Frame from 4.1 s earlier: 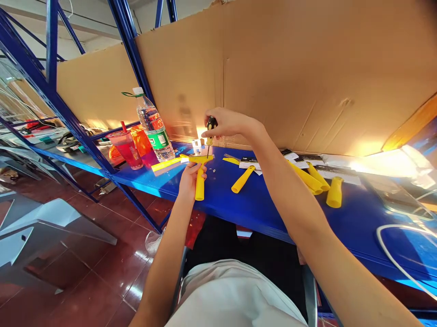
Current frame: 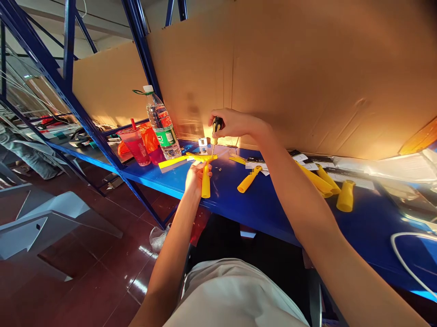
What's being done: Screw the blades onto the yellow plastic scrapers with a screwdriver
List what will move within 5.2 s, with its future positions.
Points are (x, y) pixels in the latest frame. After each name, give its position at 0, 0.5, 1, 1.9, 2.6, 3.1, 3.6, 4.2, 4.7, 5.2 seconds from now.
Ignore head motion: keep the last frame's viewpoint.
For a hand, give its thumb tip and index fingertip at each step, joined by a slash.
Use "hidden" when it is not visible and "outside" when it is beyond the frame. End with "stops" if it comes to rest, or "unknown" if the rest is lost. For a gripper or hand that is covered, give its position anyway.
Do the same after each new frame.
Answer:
right hand: (218, 138)/(212, 128) (213, 138)/(213, 128) (211, 140)/(216, 129) (214, 137)/(215, 124) (212, 138)/(216, 128) (212, 136)/(217, 128) (213, 137)/(219, 128) (213, 136)/(223, 130) (206, 132)/(228, 130) (218, 137)/(221, 129)

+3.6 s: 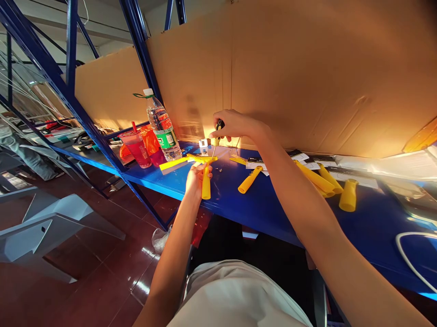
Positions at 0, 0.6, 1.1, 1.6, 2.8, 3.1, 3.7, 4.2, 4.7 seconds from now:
black and yellow screwdriver: (219, 128) (220, 128) (220, 129) (221, 128) (220, 128) (221, 126) (228, 99) (218, 113) (202, 135)
yellow plastic scraper: (206, 174) (206, 174) (206, 175) (206, 174) (205, 174) (206, 174) (201, 166) (202, 169) (201, 173)
left hand: (208, 164)/(203, 159) (209, 164)/(203, 159) (209, 163)/(204, 159) (208, 163)/(203, 159) (208, 163)/(203, 159) (208, 163)/(202, 160) (201, 158)/(193, 158) (198, 156)/(198, 150) (200, 160)/(207, 160)
right hand: (213, 138)/(219, 130) (213, 137)/(223, 132) (206, 133)/(227, 131) (217, 138)/(221, 130) (208, 135)/(228, 134) (208, 131)/(228, 132) (214, 100)/(236, 102) (208, 125)/(219, 122) (198, 151)/(201, 148)

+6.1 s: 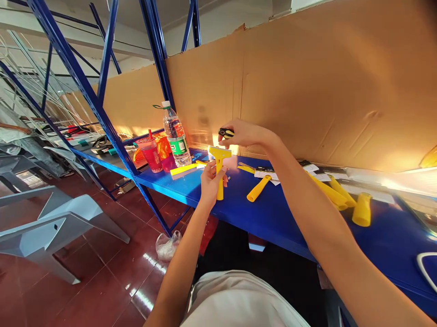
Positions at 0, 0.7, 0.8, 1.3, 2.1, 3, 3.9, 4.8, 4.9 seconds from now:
black and yellow screwdriver: (226, 134) (228, 137) (230, 134) (250, 106) (259, 102) (266, 94) (257, 100) (317, 74) (317, 78)
yellow plastic scraper: (220, 167) (217, 169) (218, 167) (233, 144) (241, 140) (240, 129) (239, 135) (287, 105) (290, 108)
black and white cardboard sleeve: hidden hidden hidden hidden hidden (230, 173) (226, 174) (263, 149) (268, 154)
left hand: (228, 167)/(221, 162) (216, 162)/(225, 161) (214, 162)/(220, 162) (215, 164)/(212, 161) unknown
right hand: (224, 147)/(225, 144) (224, 151)/(229, 146) (224, 149)/(230, 144) (241, 117)/(244, 117) (248, 115)/(252, 115) (250, 103)/(255, 104) (244, 108)/(249, 109) (300, 81)/(304, 84) (303, 83)/(305, 85)

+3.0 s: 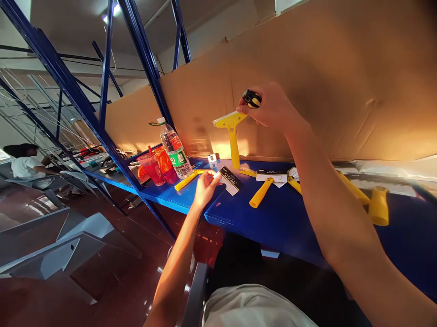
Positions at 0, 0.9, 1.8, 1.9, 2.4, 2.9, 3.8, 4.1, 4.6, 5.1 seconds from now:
black and yellow screwdriver: (253, 100) (244, 107) (302, 73) (303, 77) (285, 89) (275, 97) (274, 98) (275, 98) (274, 100) (271, 107)
yellow plastic scraper: (233, 136) (233, 143) (277, 107) (280, 110) (270, 117) (259, 123) (254, 123) (255, 123) (254, 126) (254, 134)
black and white cardboard sleeve: (229, 180) (226, 181) (261, 152) (266, 156) (262, 162) (255, 158) (253, 160) (253, 160) (249, 157) (253, 156)
left hand: (222, 174)/(217, 176) (216, 175)/(212, 179) (248, 144)/(248, 152) (252, 146)/(252, 154) (255, 159)/(253, 158) (241, 157)/(249, 153) (252, 158)/(252, 161) (252, 160)/(251, 162) (254, 163)/(252, 160) (255, 161)/(256, 161)
right hand: (238, 110)/(243, 111) (234, 117)/(238, 117) (286, 83)/(290, 84) (290, 84)/(292, 85) (276, 93)/(278, 96) (263, 104)/(266, 105) (260, 107)/(266, 106) (263, 105)/(266, 105) (261, 109)/(266, 108) (259, 115)/(264, 115)

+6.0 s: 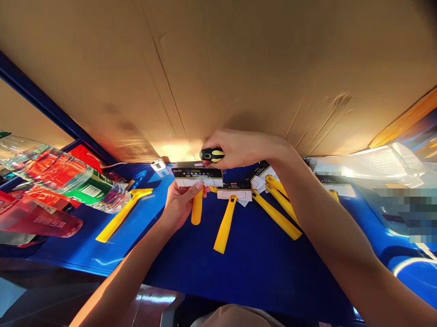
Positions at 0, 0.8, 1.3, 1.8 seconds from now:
black and yellow screwdriver: (212, 154) (217, 132) (219, 129) (214, 128)
yellow plastic scraper: (198, 194) (199, 183) (194, 177) (182, 168)
black and white cardboard sleeve: (197, 174) (196, 158) (193, 151) (185, 151)
left hand: (205, 182)/(203, 179) (204, 180)/(207, 172) (201, 179)/(191, 168) (189, 171)/(185, 163)
right hand: (209, 169)/(216, 168) (207, 148)/(210, 143) (208, 143)/(209, 140) (201, 142)/(200, 140)

